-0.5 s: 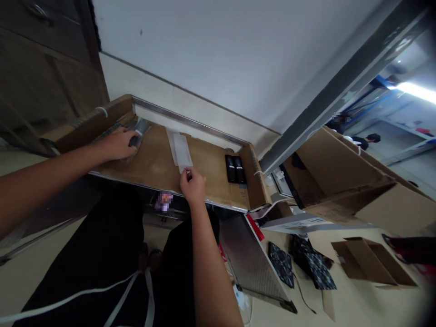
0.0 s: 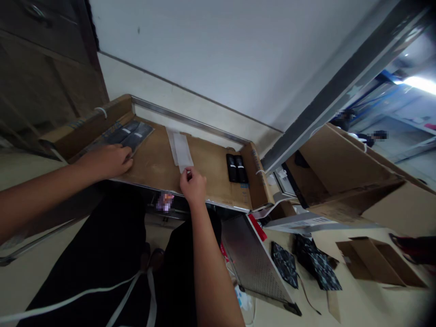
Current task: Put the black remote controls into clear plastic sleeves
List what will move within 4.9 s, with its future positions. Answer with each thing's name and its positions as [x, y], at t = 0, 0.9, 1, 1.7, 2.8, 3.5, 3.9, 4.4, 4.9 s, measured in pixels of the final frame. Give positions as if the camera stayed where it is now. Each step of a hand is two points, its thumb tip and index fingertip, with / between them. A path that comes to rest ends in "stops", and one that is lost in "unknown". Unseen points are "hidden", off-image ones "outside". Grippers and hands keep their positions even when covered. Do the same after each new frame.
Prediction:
black remote control: [232, 168] [230, 164] [230, 165] [223, 163] [204, 171] [204, 170] [201, 168] [200, 166] [196, 164]
clear plastic sleeve: [183, 153] [183, 153] [183, 153] [183, 153] [180, 144] [177, 142] [172, 142] [171, 140] [169, 139]
right hand: [185, 172]/[182, 172] [226, 169]/[231, 167] [227, 169]/[232, 168] [219, 169]/[228, 167] [214, 173]/[210, 174] [212, 171]/[209, 173] [207, 170]/[205, 171] [205, 167]/[203, 168] [202, 166]/[200, 167]

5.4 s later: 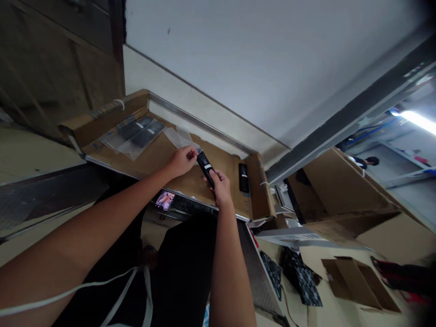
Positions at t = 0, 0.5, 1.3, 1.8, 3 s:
clear plastic sleeve: [182, 141] [182, 141] [188, 142] [196, 143] [207, 150]
left hand: [194, 157]/[197, 156] [191, 156]/[200, 150] [195, 162]/[203, 159] [195, 163]/[203, 159] [200, 167]/[201, 166]
right hand: [211, 170]/[208, 171] [204, 175]/[204, 169] [196, 175]/[205, 159] [197, 174]/[207, 160] [204, 168]/[213, 165]

